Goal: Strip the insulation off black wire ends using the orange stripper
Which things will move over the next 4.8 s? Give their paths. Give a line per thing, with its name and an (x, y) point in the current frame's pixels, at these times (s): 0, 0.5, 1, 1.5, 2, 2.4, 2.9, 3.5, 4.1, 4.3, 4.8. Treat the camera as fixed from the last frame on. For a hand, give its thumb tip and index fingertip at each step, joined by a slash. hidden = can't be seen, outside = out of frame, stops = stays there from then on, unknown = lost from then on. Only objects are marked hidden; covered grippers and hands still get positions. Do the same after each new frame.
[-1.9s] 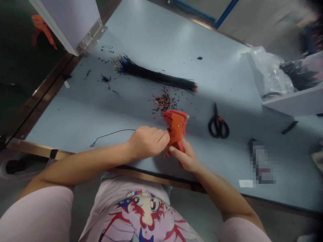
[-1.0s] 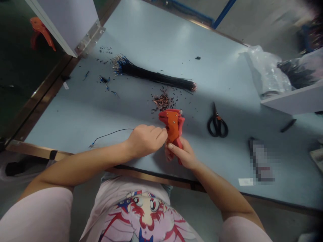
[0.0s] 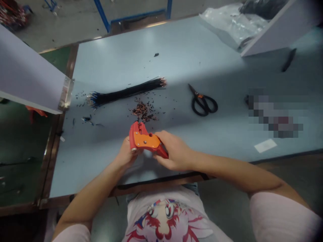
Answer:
orange wire stripper: (147, 142) (147, 146) (147, 145) (148, 142) (166, 119) (157, 118) (156, 126) (170, 112) (158, 124) (154, 129) (154, 132)
single black wire: hidden hidden hidden hidden (115, 129) (104, 156) (106, 156) (100, 153) (97, 147) (96, 147) (101, 145)
left hand: (145, 141)/(140, 144) (145, 145)/(143, 142) (143, 143)/(146, 141) (146, 141)/(144, 143) (126, 126)/(126, 125) (130, 127)/(131, 125) (131, 128)/(132, 126) (123, 126)/(125, 124) (122, 126)/(124, 125) (122, 127)/(123, 127) (128, 130)/(130, 130)
right hand: (156, 156)/(151, 139) (160, 154)/(155, 144) (160, 153)/(156, 145) (160, 151)/(160, 147) (162, 132)/(161, 128) (151, 129)/(149, 123) (156, 138)/(149, 131) (166, 122)/(164, 119) (160, 132)/(154, 130) (156, 138)/(151, 136) (155, 141)/(151, 139)

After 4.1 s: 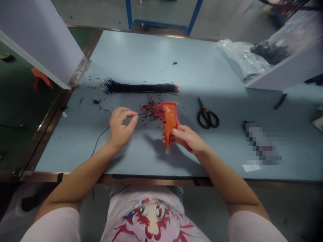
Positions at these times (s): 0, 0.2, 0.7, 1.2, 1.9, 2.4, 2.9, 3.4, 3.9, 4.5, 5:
orange wire stripper: (170, 122) (165, 126) (164, 128) (167, 129) (167, 129) (168, 130) (194, 111) (166, 128) (164, 131) stops
single black wire: (108, 128) (107, 127) (112, 127) (113, 130) (115, 132) (115, 132) (100, 132) (113, 126) (116, 128) stops
left hand: (136, 115)/(137, 115) (135, 115)/(136, 116) (141, 120)/(142, 121) (142, 120)/(144, 122) (143, 122)/(144, 123) (142, 122)/(145, 123) (128, 110)/(129, 109) (141, 119)/(142, 119) (144, 122)/(145, 122) stops
right hand: (172, 129)/(163, 127) (166, 134)/(158, 132) (165, 136)/(158, 134) (167, 139)/(161, 138) (165, 136)/(165, 142) (166, 135)/(168, 144) (190, 112)/(184, 119) (167, 137)/(160, 140) (163, 140)/(159, 144) (164, 140)/(159, 144) (163, 137)/(165, 146)

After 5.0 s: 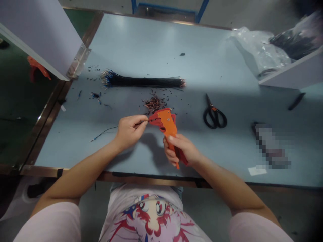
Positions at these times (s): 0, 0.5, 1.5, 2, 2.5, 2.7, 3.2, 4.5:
orange wire stripper: (170, 132) (193, 113) (167, 131) (169, 129) (166, 132) (165, 133) (167, 133) (167, 131)
single black wire: (117, 127) (101, 122) (117, 125) (114, 125) (117, 126) (117, 127) (118, 125) (115, 122)
left hand: (146, 121)/(148, 123) (134, 110)/(136, 110) (147, 119)/(148, 119) (142, 116)/(143, 117) (147, 122)/(145, 127) (146, 122)/(145, 126) (147, 122)/(146, 126) (144, 123)/(144, 125)
right hand: (167, 138)/(168, 147) (188, 116)/(183, 124) (170, 138)/(161, 142) (171, 137)/(162, 140) (169, 143)/(160, 144) (167, 145)/(159, 146) (167, 143)/(162, 146) (168, 133)/(166, 141)

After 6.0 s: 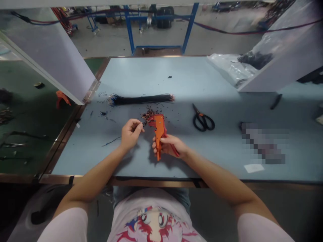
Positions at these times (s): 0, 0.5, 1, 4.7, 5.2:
orange wire stripper: (160, 132) (161, 134) (161, 134) (150, 146) (150, 146)
single black wire: (120, 138) (127, 139) (128, 139) hidden hidden
left hand: (142, 125)/(142, 125) (151, 132)/(152, 134) (152, 133)/(153, 134) (145, 140)/(139, 143) unknown
right hand: (161, 140)/(155, 140) (163, 143)/(156, 142) (162, 141)/(155, 142) (164, 143)/(162, 144) (163, 144)/(161, 144)

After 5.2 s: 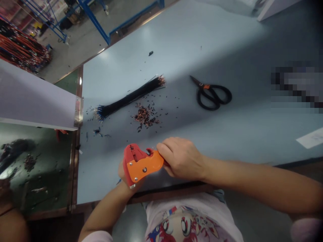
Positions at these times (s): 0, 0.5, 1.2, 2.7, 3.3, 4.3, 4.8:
orange wire stripper: (145, 165) (144, 161) (165, 118) (163, 123) (160, 122) (163, 121) (164, 121)
single black wire: hidden hidden (116, 138) hidden (119, 161) (107, 160) (101, 160)
right hand: (160, 156)/(160, 154) (162, 157)/(162, 155) (163, 127)/(161, 126) (163, 129)/(157, 128) stops

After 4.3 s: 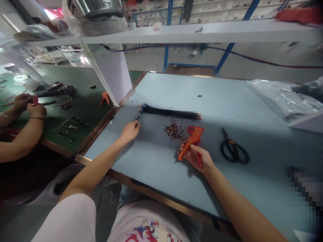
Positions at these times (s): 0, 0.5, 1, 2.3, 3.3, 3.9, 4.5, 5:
orange wire stripper: (193, 141) (193, 141) (185, 145) (186, 148) (191, 145) (194, 143) (196, 143) (189, 145)
single black wire: (132, 140) (129, 136) (141, 132) (147, 133) (144, 135) (146, 136) (144, 134) (144, 132)
left hand: (139, 125)/(140, 127) (151, 122)/(154, 122) (162, 131)/(163, 130) (167, 137)/(169, 136) (166, 136)/(169, 135) (168, 139)/(171, 138) (166, 136)/(169, 135) (164, 134)/(166, 133)
right hand: (190, 145)/(186, 142) (190, 146)/(187, 143) (183, 155)/(179, 149) (185, 160)/(176, 156) (186, 150)/(182, 149) (188, 160)/(182, 146) (188, 153)/(184, 147) (182, 153)/(180, 150)

